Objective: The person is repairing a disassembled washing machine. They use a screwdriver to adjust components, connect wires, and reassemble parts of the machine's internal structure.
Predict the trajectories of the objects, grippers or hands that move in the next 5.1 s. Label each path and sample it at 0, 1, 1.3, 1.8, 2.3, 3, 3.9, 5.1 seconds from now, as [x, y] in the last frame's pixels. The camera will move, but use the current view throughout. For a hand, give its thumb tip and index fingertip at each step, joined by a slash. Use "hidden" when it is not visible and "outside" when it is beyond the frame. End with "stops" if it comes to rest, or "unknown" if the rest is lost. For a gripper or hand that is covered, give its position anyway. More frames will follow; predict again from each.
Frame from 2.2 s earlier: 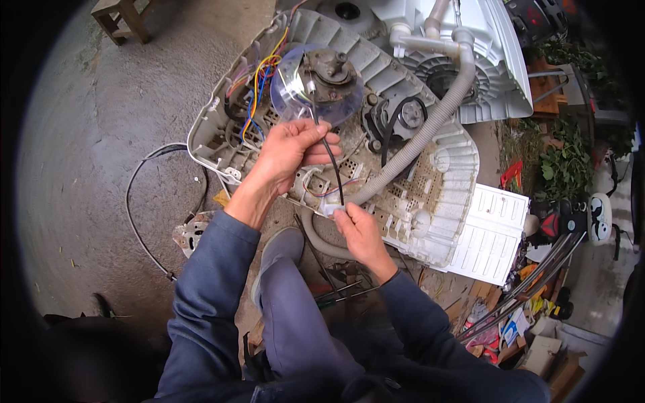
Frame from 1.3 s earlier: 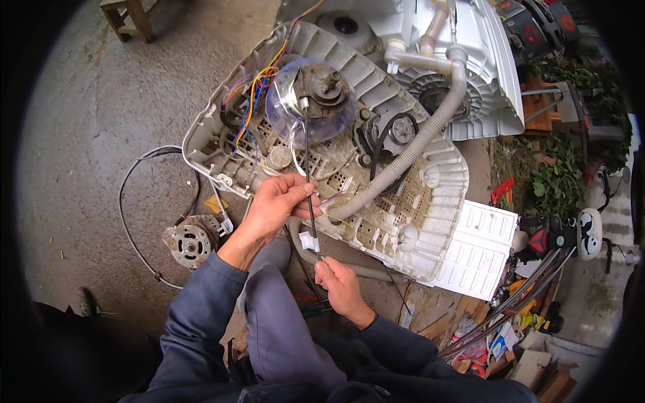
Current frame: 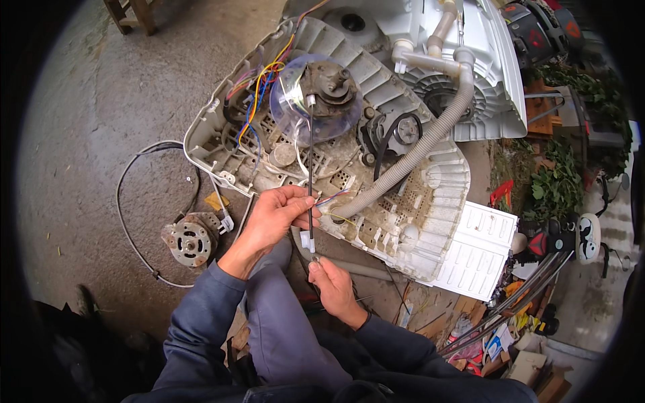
white plastic washing machine base: [333, 164] [333, 164] [333, 164] [329, 161] [324, 159] [347, 153] [336, 152] [336, 155]
black brake cable with white clip: [310, 186] [294, 172] stops
left hand: [311, 198]/[316, 198] [266, 242]/[267, 231] [192, 172]/[181, 151] [206, 134]/[208, 124] [200, 135]/[206, 128] [200, 128]/[191, 123] stops
right hand: [313, 264]/[317, 278] [376, 198]/[380, 186] [381, 197]/[386, 187] [356, 254]/[361, 248] [354, 247]/[359, 245] [346, 246]/[354, 243] [322, 75]/[346, 75] [333, 82]/[342, 73]

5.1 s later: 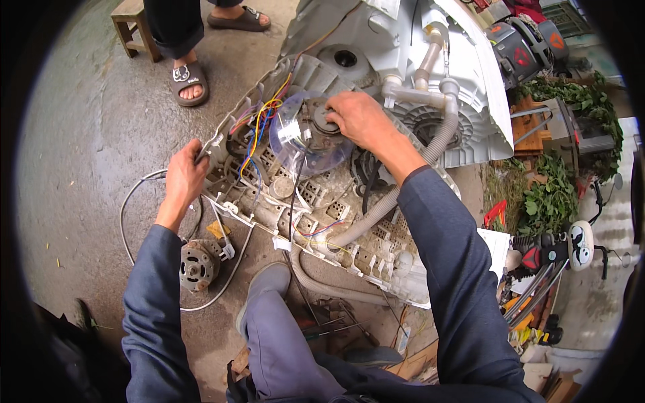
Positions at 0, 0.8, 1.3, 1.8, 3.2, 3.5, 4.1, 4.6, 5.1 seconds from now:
white plastic washing machine base: [331, 189] [330, 186] [331, 194] [348, 178] [374, 187] [363, 179] [321, 179] [329, 188] [350, 187]
black rubber drive belt: [370, 186] [370, 186] [370, 186] [370, 186] [532, 111] [514, 103] [529, 88] stops
bundle of colored wires: [262, 121] [262, 121] [262, 121] [262, 121] [262, 121] [262, 121] [262, 121] [286, 89] [403, 118]
left hand: [206, 157]/[196, 156] [205, 161]/[202, 159] [195, 137]/[189, 146] [285, 102]/[261, 50] [273, 145]/[252, 61] [281, 132]/[261, 52] [262, 148]/[240, 70] [256, 162]/[232, 85] [264, 136]/[246, 59]
right hand: [327, 119]/[335, 111] [344, 273]/[349, 268] [394, 293]/[402, 284] [436, 260]/[442, 242] [524, 124]/[529, 127] [472, 100]/[476, 90] [292, 83]/[272, 68] [282, 99]/[303, 78] [437, 125]/[412, 117]

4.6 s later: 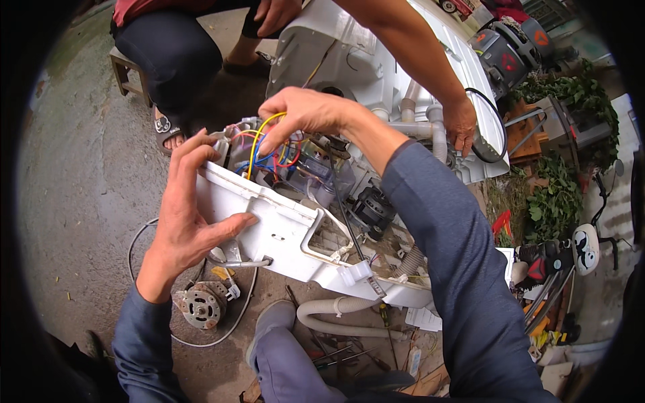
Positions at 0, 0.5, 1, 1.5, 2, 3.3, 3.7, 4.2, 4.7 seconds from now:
white plastic washing machine base: [322, 232] [349, 235] [359, 189] [375, 175] [375, 155] [391, 161] [399, 166] [395, 164] [385, 153]
bundle of colored wires: [270, 143] [388, 163] [387, 164] [403, 155] [406, 120] [431, 123] stops
left hand: [247, 220]/[216, 150] [251, 195]/[226, 123] [288, 119]/[263, 62] [301, 100]/[276, 48] [295, 90]/[272, 50] [380, 371]/[386, 359] [360, 162]/[407, 109] [351, 162]/[400, 114] [347, 149]/[395, 104]
right hand: [266, 155]/[285, 130] [420, 162]/[394, 157] [384, 211]/[413, 181] [394, 209]/[421, 171] [399, 174]/[418, 134] [385, 165]/[403, 129] [390, 167]/[405, 131] [483, 242]/[463, 243] [494, 213]/[479, 210]

